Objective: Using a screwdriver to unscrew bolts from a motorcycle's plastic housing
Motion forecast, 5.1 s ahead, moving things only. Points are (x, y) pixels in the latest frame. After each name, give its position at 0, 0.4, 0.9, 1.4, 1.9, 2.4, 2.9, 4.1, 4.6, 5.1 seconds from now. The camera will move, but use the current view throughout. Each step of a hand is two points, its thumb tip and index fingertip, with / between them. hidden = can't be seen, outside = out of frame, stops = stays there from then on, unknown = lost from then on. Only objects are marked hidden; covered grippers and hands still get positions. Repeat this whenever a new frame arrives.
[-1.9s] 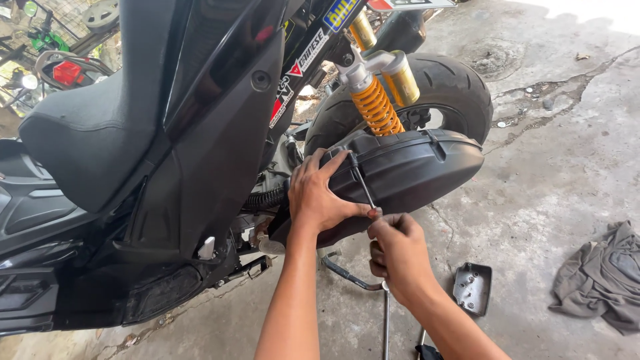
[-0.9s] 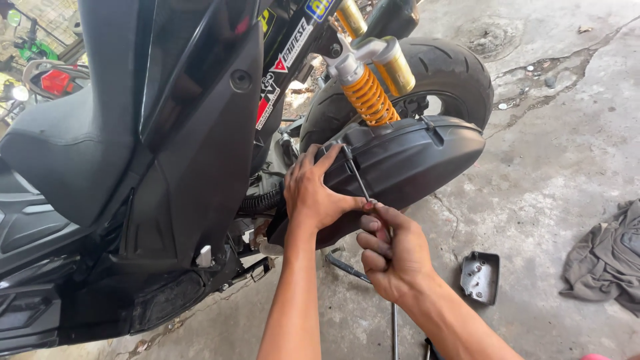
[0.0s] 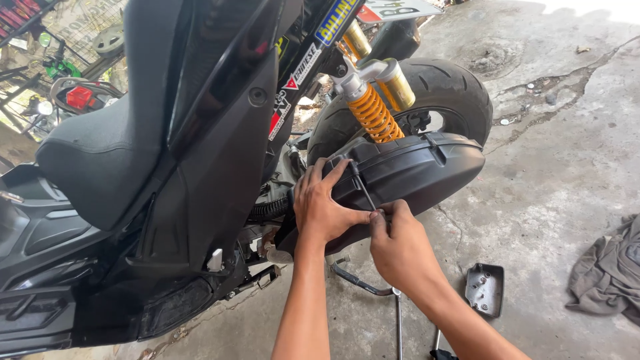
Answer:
right hand: (377, 213)/(379, 215) (376, 212)/(369, 218) (375, 234)/(382, 230) (377, 222)/(375, 205) (377, 222)/(366, 206) (380, 221)/(368, 207) (377, 218)/(367, 208) (368, 214)/(364, 203) (377, 209)/(368, 200) (374, 218)/(363, 215)

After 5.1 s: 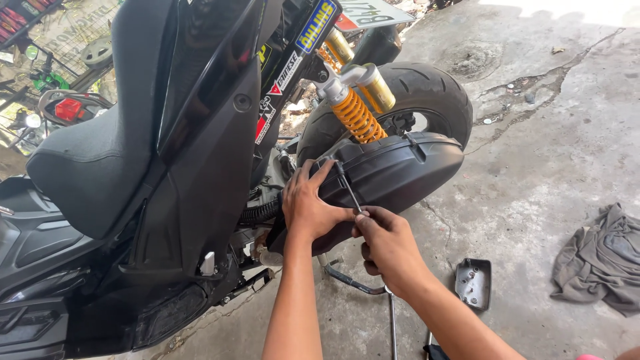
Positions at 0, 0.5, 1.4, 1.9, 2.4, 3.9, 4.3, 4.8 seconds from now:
screwdriver with orange handle: (360, 212) (358, 205) (374, 206) (365, 211) (365, 211) (421, 185) (447, 177) (442, 180)
left hand: (356, 215)/(332, 160) (360, 214)/(332, 161) (348, 182)/(331, 160) (339, 179)/(331, 161) (338, 179)/(330, 161) (345, 166)/(349, 141) (426, 173)/(399, 125) (433, 179)/(402, 126)
right hand: (362, 217)/(351, 215) (361, 206)/(348, 200) (374, 213)/(363, 208) (366, 216)/(355, 208) (364, 221)/(359, 205) (421, 190)/(407, 185) (452, 183)/(450, 177) (448, 186)/(438, 171)

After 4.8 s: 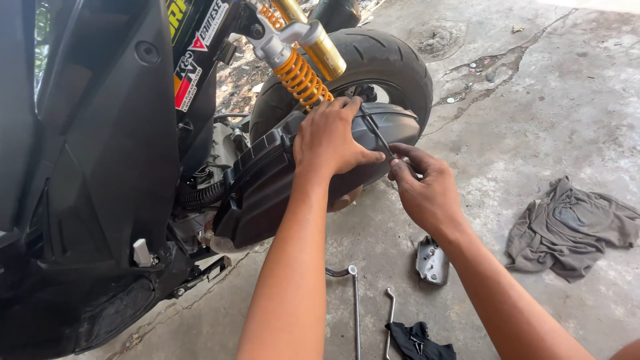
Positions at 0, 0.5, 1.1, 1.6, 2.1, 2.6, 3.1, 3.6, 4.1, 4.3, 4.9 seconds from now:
screwdriver with orange handle: (393, 157) (398, 152) (391, 157) (392, 153) (386, 146) (388, 144) (394, 147) (392, 141) (390, 142) (392, 149) (386, 148)
left hand: (386, 157)/(356, 102) (387, 155)/(359, 102) (389, 153)/(355, 103) (383, 156)/(378, 173) (398, 151)/(414, 179) (364, 127)/(362, 148) (377, 140)/(353, 108) (373, 142)/(354, 112) (371, 159)/(350, 107) (371, 156)/(348, 111) (369, 161)/(344, 111)
right hand: (398, 163)/(389, 148) (398, 158)/(393, 146) (401, 163)/(402, 148) (419, 143)/(419, 129) (423, 157)/(426, 136) (400, 147)/(395, 136) (386, 153)/(390, 133) (388, 148)/(380, 132) (396, 155)/(393, 143) (395, 152)/(398, 145) (387, 161)/(386, 140)

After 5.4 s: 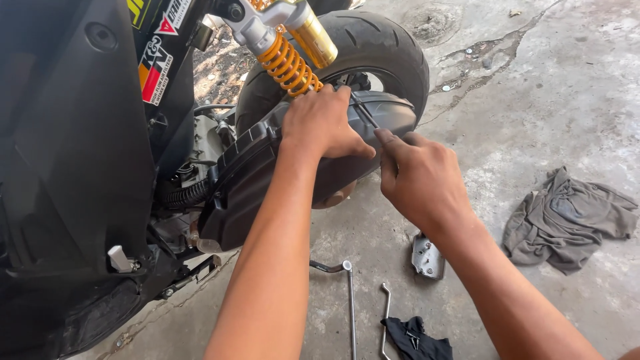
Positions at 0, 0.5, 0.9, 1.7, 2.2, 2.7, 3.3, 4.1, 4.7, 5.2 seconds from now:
screwdriver with orange handle: (381, 133) (388, 136) (395, 135) (391, 133) (396, 137) (399, 136) (444, 135) (444, 136) (444, 136) (436, 140)
right hand: (387, 149)/(374, 135) (390, 146)/(383, 129) (396, 136)/(397, 120) (390, 140)/(386, 124) (392, 142)/(384, 124) (397, 147)/(391, 128) (440, 142)/(436, 125) (441, 147)/(439, 131) (440, 146)/(438, 133) (437, 156)/(432, 143)

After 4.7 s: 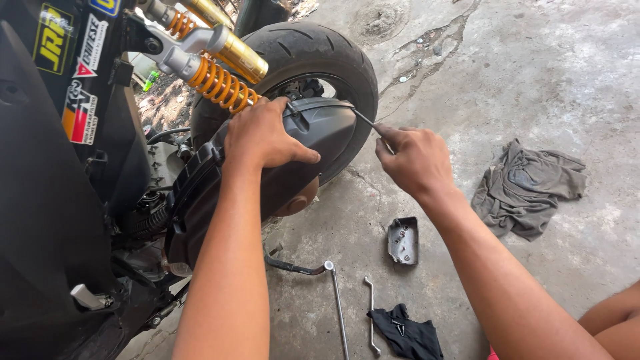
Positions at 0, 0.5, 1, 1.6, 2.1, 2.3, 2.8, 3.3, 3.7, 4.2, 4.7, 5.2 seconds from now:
screwdriver with orange handle: (380, 131) (374, 136) (378, 135) (376, 136) (371, 138) (380, 130) (388, 128) (386, 135) (392, 137) (318, 160) (203, 258) (188, 293)
left hand: (314, 160)/(282, 105) (314, 160)/(282, 108) (314, 161)/(283, 108) (314, 161)/(282, 108) (315, 161)/(282, 107) (316, 163)/(283, 108) (320, 166)/(288, 112) (319, 161)/(287, 108) (318, 161)/(287, 108) (290, 149)/(298, 132) (187, 240)/(204, 229) (177, 273)/(179, 261)
right hand: (377, 142)/(376, 129) (377, 151)/(373, 139) (379, 149)/(377, 137) (376, 148)/(372, 136) (372, 152)/(366, 137) (380, 141)/(378, 130) (385, 137)/(381, 126) (386, 141)/(382, 128) (392, 144)/(387, 134) (314, 171)/(317, 165) (203, 285)/(213, 264) (187, 322)/(194, 303)

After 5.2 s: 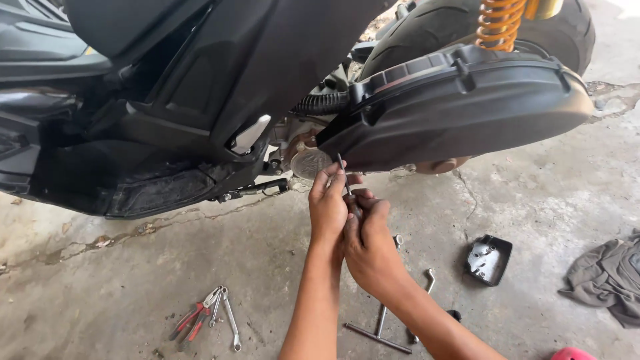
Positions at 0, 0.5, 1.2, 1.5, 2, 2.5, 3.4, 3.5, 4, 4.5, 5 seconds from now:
screwdriver with orange handle: (349, 196) (337, 190) (340, 182) (341, 182) (342, 181) (341, 182) (341, 185) (342, 190) (453, 285) (469, 320) (464, 320)
left hand: (341, 173)/(346, 164) (334, 168)/(337, 160) (334, 160)/(332, 145) (337, 160)/(335, 145) (337, 158)/(336, 144) (336, 160)/(335, 143) (334, 158)/(332, 146) (340, 162)/(341, 152) (441, 281)/(445, 279) (443, 329)/(443, 323) (440, 329)/(441, 326)
right hand: (349, 220)/(358, 208) (334, 206)/(339, 200) (333, 196)/(342, 188) (333, 196)/(342, 187) (336, 195)/(345, 186) (332, 194)/(343, 187) (345, 192)/(345, 189) (345, 199)/(349, 194) (452, 295)/(447, 289) (468, 329)/(477, 324) (448, 334)/(449, 336)

